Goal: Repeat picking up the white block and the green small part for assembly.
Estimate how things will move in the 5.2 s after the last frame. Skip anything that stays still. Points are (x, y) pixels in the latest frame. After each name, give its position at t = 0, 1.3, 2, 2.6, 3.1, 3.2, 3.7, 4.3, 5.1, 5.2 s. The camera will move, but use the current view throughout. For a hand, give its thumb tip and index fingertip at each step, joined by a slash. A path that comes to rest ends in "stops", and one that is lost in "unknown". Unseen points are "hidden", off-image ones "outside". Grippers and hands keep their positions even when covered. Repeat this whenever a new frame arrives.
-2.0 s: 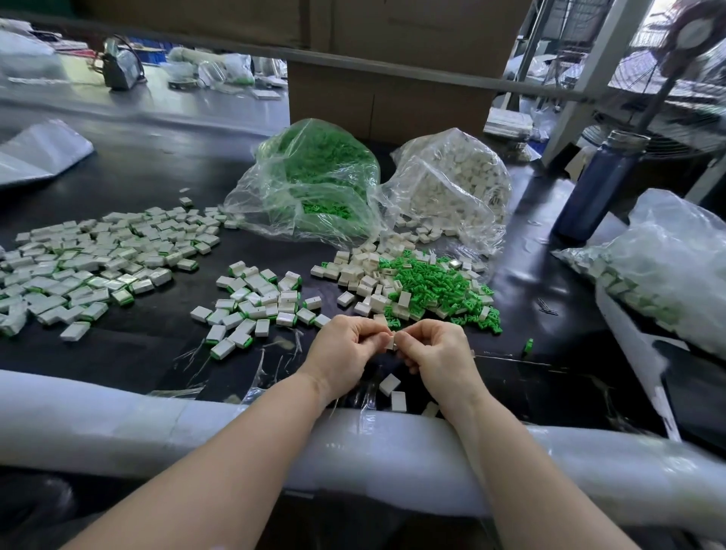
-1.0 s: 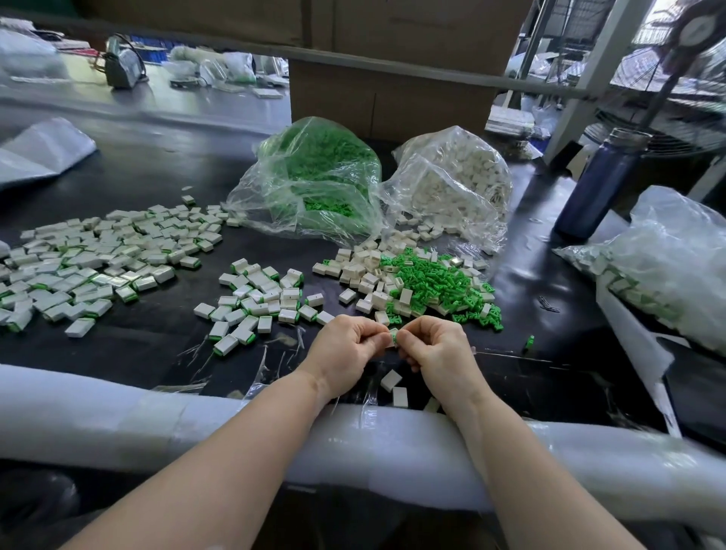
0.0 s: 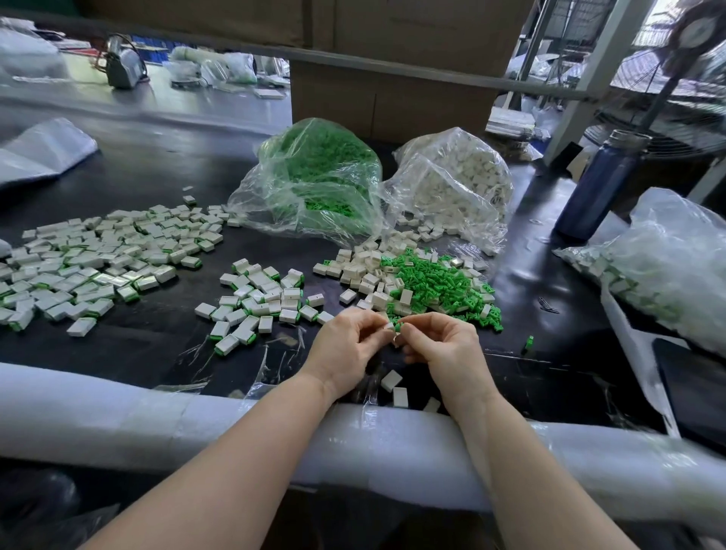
left hand: (392, 330)/(393, 327) (393, 330)/(402, 322) (396, 343)/(404, 333) (399, 346)/(405, 341) (394, 345)/(400, 339) (396, 347)/(401, 341) (397, 348)/(402, 341) (398, 347)/(403, 342) (393, 334)/(397, 325) (394, 335)/(397, 325)
right hand: (398, 327)/(397, 328) (390, 317)/(375, 328) (385, 326)/(374, 340) (388, 329)/(377, 342) (387, 327)/(377, 342) (389, 328)/(379, 343) (388, 329)/(379, 343) (387, 327)/(377, 342) (394, 330)/(394, 326) (392, 332)/(393, 329)

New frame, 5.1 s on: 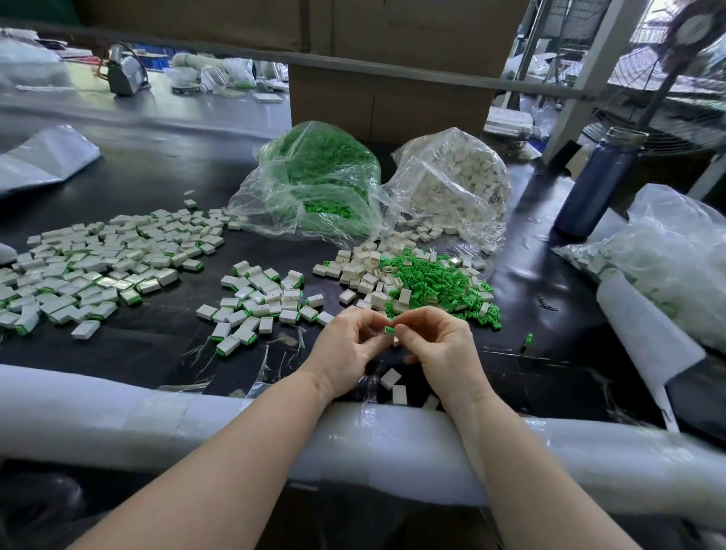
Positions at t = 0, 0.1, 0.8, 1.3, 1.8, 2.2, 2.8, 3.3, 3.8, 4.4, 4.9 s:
white block with green insert: (388, 331) (388, 332) (370, 323) (344, 318) (320, 312) stops
left hand: (391, 332)/(395, 324) (393, 333)/(396, 324) (377, 323)/(381, 307) (343, 322)/(332, 305) (377, 328)/(384, 309) (383, 327)/(384, 322) (385, 325)/(386, 324) (391, 327)/(393, 327) (385, 326)/(394, 320) (379, 319)/(386, 315) (383, 322)/(389, 322)
right hand: (392, 328)/(392, 325) (390, 331)/(392, 328) (408, 318)/(406, 319) (415, 325)/(409, 325) (416, 331)/(393, 308) (409, 328)/(409, 323) (408, 325)/(405, 318) (415, 317)/(404, 319) (404, 323)/(398, 318) (396, 326)/(394, 323) (394, 327)/(392, 326)

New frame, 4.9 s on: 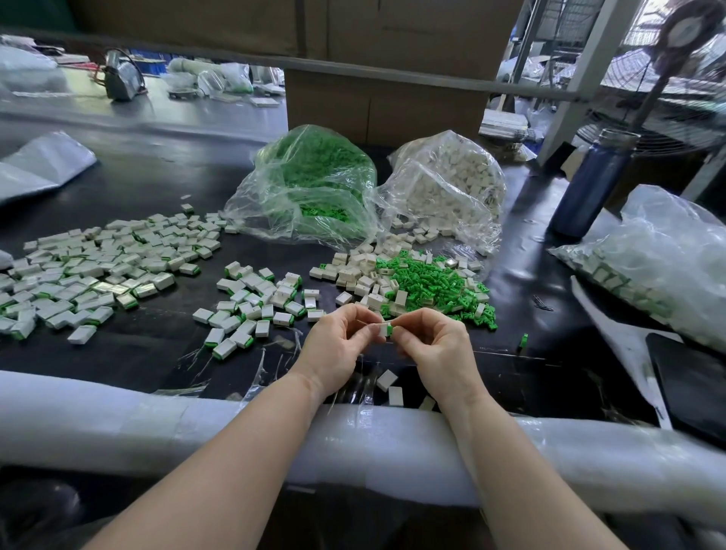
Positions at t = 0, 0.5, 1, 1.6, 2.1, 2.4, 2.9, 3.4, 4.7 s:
white block: (380, 331) (383, 341) (384, 331) (382, 332) (383, 345) (384, 335) (386, 334) (385, 345) (386, 343)
left hand: (379, 324)/(385, 324) (380, 336)/(391, 335) (389, 337)/(395, 326) (382, 327)/(388, 334) (383, 338)/(383, 351) (384, 330)/(388, 336) (383, 328)/(388, 333) (384, 341)/(386, 349) (386, 337)/(387, 343)
right hand: (390, 329)/(388, 328) (385, 340)/(389, 333) (392, 330)/(395, 329) (390, 328)/(387, 337) (387, 342)/(387, 354) (388, 331)/(388, 338) (392, 329)/(392, 333) (389, 340)/(389, 349) (391, 338)/(390, 346)

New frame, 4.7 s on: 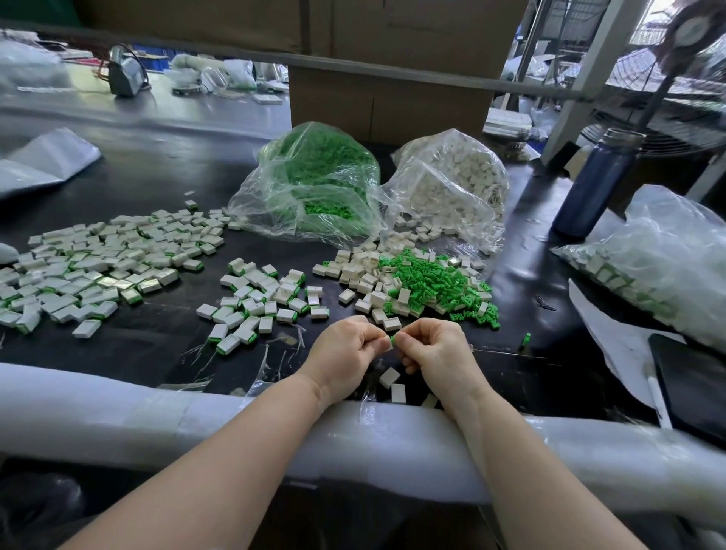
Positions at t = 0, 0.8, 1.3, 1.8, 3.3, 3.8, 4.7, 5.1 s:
left hand: (388, 335)/(390, 341) (391, 334)/(397, 335) (388, 336)/(401, 329) (385, 342)/(402, 334) (394, 348)/(404, 341) (394, 349)/(408, 342) (389, 329)/(394, 321) (391, 330)/(395, 325)
right hand: (394, 336)/(393, 343) (384, 332)/(389, 337) (385, 319)/(373, 337) (382, 327)/(368, 333) (388, 326)/(375, 345) (389, 326)/(376, 345) (391, 327)/(390, 324) (393, 323)/(392, 325)

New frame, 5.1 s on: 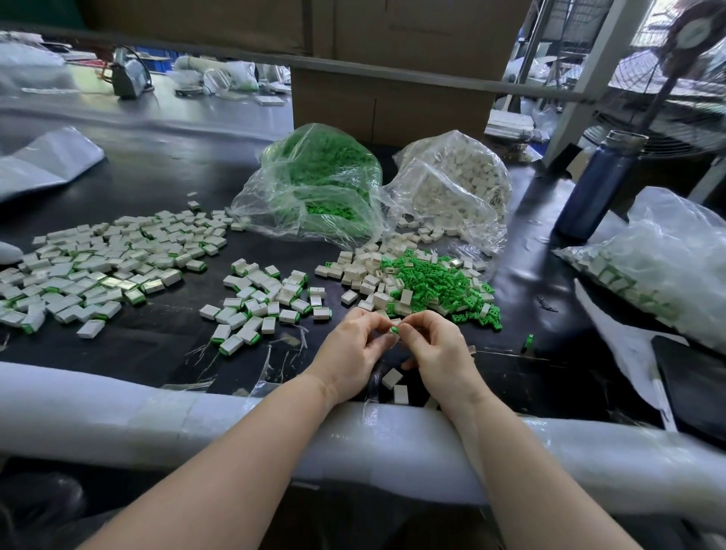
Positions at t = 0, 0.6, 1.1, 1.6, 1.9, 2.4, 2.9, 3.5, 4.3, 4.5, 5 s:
white block: (390, 332) (346, 312) (336, 312) (327, 313) stops
small green clip: (394, 330) hidden hidden (334, 317) stops
white block: hidden (394, 325) (394, 325) (396, 324) (396, 330) (388, 329) (386, 344) (381, 331) (383, 325) (387, 329) (388, 334)
small green clip: hidden hidden hidden hidden hidden (415, 327) (416, 326) (397, 328) (393, 325) (396, 327) hidden
left hand: (393, 331)/(398, 326) (349, 312)/(356, 296) (354, 321)/(334, 296) (400, 340)/(403, 307) (395, 335)/(402, 318) (388, 329)/(393, 306) (394, 338)/(389, 328) (388, 335)/(384, 327) (380, 319)/(384, 317) (383, 322)/(388, 322) (386, 328)/(398, 329)
right hand: (396, 324)/(394, 326) (418, 323)/(416, 322) (431, 329)/(437, 305) (417, 326)/(416, 284) (420, 324)/(422, 294) (419, 330)/(419, 326) (414, 327)/(408, 318) (395, 328)/(401, 326) (394, 328)/(399, 328) (397, 328)/(401, 327) (394, 334)/(395, 326)

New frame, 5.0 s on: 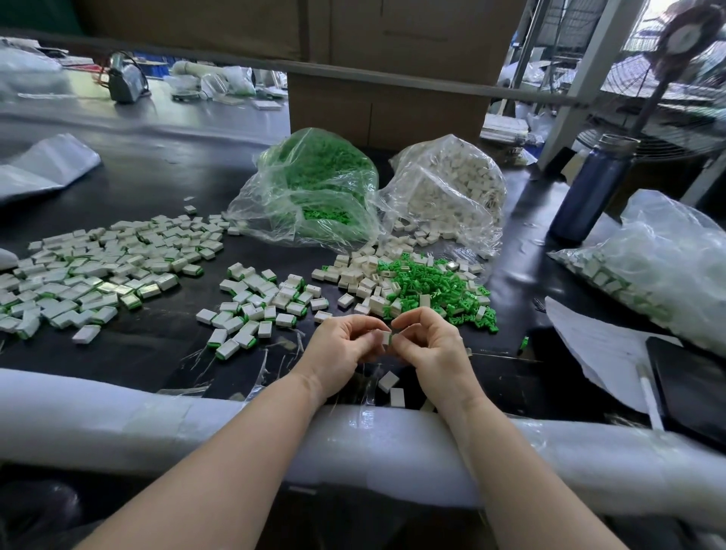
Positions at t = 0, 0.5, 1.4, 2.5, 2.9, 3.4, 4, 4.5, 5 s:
left hand: (382, 332)/(394, 332) (384, 341)/(397, 344) (385, 328)/(392, 337) (391, 339)/(394, 322) (389, 334)/(392, 332) (389, 340)/(392, 343) (385, 336)/(394, 331) (383, 342)/(400, 333) (385, 348)/(399, 339)
right hand: (390, 337)/(391, 329) (385, 348)/(392, 339) (390, 329)/(389, 335) (393, 331)/(395, 330) (393, 331)/(391, 334) (387, 336)/(388, 342) (387, 325)/(381, 326) (381, 332)/(375, 337) (381, 335)/(373, 347)

